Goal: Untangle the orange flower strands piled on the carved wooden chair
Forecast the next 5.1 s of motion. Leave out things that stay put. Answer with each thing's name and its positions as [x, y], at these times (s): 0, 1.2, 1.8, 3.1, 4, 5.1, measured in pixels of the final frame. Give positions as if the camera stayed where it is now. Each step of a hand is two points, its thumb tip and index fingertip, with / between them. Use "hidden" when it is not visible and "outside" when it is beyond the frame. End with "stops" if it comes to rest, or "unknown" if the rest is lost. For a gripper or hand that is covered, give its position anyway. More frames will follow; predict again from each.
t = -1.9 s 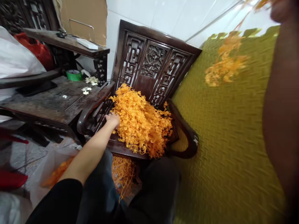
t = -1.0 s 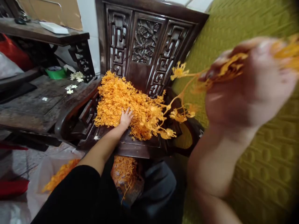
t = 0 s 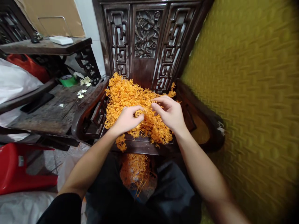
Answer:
orange flower strand: [144, 118] [143, 138] [147, 117] [150, 119] [147, 117] [145, 116]
left hand: [144, 114]/[146, 110] [155, 118]/[149, 126] [150, 109]/[145, 103] [152, 109]/[148, 111] [149, 107]/[142, 105] [146, 103]/[138, 104]
right hand: [153, 103]/[153, 101] [166, 94]/[168, 103] [146, 108]/[146, 108] [150, 104]/[156, 110] [150, 105]/[151, 109] [155, 102]/[152, 109]

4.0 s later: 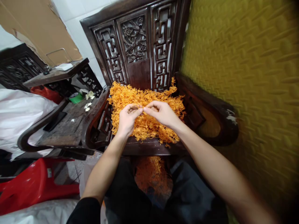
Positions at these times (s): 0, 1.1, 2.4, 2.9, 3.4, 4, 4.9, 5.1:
orange flower strand: [145, 119] [144, 118] [144, 117] [155, 139] [154, 138] [146, 123] [144, 124] [142, 120]
left hand: [144, 109]/[138, 109] [141, 106]/[134, 108] [143, 108]/[138, 105] [156, 126]/[150, 110] [146, 119]/[138, 105] [146, 112]/[144, 111] [142, 109]/[141, 114] [140, 109]/[138, 115]
right hand: [145, 107]/[148, 111] [151, 103]/[149, 110] [147, 106]/[148, 111] [149, 127]/[156, 135] [141, 125]/[143, 136] [143, 107]/[149, 114] [143, 113]/[146, 117] [145, 112]/[149, 116]

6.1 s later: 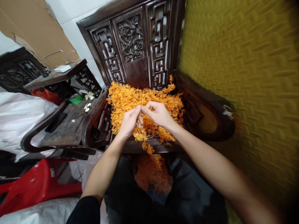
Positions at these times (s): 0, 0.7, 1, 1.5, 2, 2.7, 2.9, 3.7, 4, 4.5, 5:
orange flower strand: [142, 129] [131, 124] [136, 127] [136, 132] [134, 131] [146, 109] [143, 112] [136, 123] [141, 116] [152, 113] [141, 113]
left hand: [140, 106]/[143, 115] [113, 98]/[116, 105] [118, 97]/[123, 104] [120, 100]/[123, 104] [118, 101]/[119, 105] [144, 112]/[144, 111] [140, 107]/[140, 110] [122, 98]/[122, 101] [141, 111]/[138, 100] [142, 111]/[141, 106] [137, 102]/[138, 106]
right hand: [140, 107]/[145, 114] [142, 115]/[150, 119] [145, 107]/[145, 108] [145, 105]/[150, 115] [133, 124]/[134, 126] [142, 111]/[145, 120] [140, 114]/[145, 121] [143, 117]/[137, 120] [139, 110]/[136, 104] [170, 93]/[166, 100] [146, 101]/[143, 103]

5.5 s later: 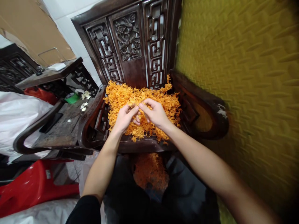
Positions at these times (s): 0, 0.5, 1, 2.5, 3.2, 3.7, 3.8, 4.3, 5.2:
orange flower strand: [139, 114] [140, 117] [141, 122] [139, 132] stops
left hand: [141, 107]/[139, 110] [140, 105]/[136, 108] [133, 103]/[131, 105] [147, 126]/[142, 128] [142, 126]/[146, 132] [142, 128]/[136, 130] [142, 127]/[137, 129] [139, 126]/[134, 127] [139, 125]/[133, 128]
right hand: [138, 105]/[141, 108] [138, 104]/[142, 111] [157, 100]/[155, 98] [143, 110]/[139, 111] [137, 119]/[139, 120] [138, 115]/[143, 116] [137, 115]/[142, 116] [140, 113]/[142, 115] [139, 119]/[139, 117]

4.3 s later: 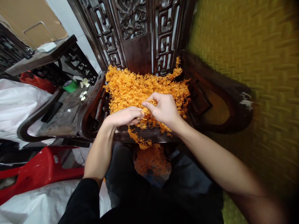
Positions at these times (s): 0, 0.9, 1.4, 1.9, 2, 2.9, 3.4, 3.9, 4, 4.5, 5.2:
orange flower strand: [142, 124] [141, 124] [142, 121] [144, 116] [144, 113] [147, 97] [151, 92] [136, 91] [137, 87] [141, 98] [144, 99]
left hand: [142, 118]/[136, 119] [142, 116]/[135, 119] [146, 111]/[140, 118] [130, 87]/[132, 94] [125, 83]/[130, 91] [141, 102]/[141, 103] [146, 94]/[141, 87] [129, 86]/[120, 82] [129, 89]/[121, 83] [139, 101]/[135, 93] [138, 97]/[131, 91]
right hand: [143, 103]/[145, 105] [142, 110]/[142, 107] [139, 107]/[144, 108] [160, 92]/[159, 89] [157, 95]/[152, 90] [154, 85]/[153, 93] [155, 86]/[149, 88] [138, 107]/[131, 109] [139, 104]/[134, 109] [151, 89]/[144, 94] [149, 97]/[148, 101]

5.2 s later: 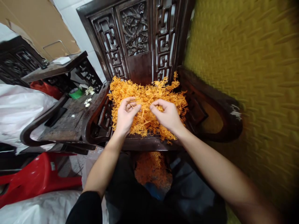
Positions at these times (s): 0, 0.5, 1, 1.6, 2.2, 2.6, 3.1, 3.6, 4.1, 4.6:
orange flower strand: [146, 107] [153, 109] [146, 113] [142, 113] [141, 113] [143, 113] [142, 113] [146, 115] stops
left hand: [142, 105]/[135, 100] [140, 105]/[139, 101] [141, 106]/[137, 105] [142, 105]/[134, 108] [133, 101]/[130, 99] [138, 105]/[138, 101] [142, 102]/[138, 101] [140, 103]/[136, 104] [150, 110]/[149, 110] [139, 104]/[137, 106]
right hand: [151, 106]/[150, 109] [155, 102]/[156, 105] [148, 109]/[148, 112] [141, 115]/[144, 120] [148, 116]/[147, 121] [149, 114]/[142, 104] [142, 116]/[140, 118] [154, 103]/[151, 102] [146, 107]/[150, 108] [164, 92]/[169, 99]

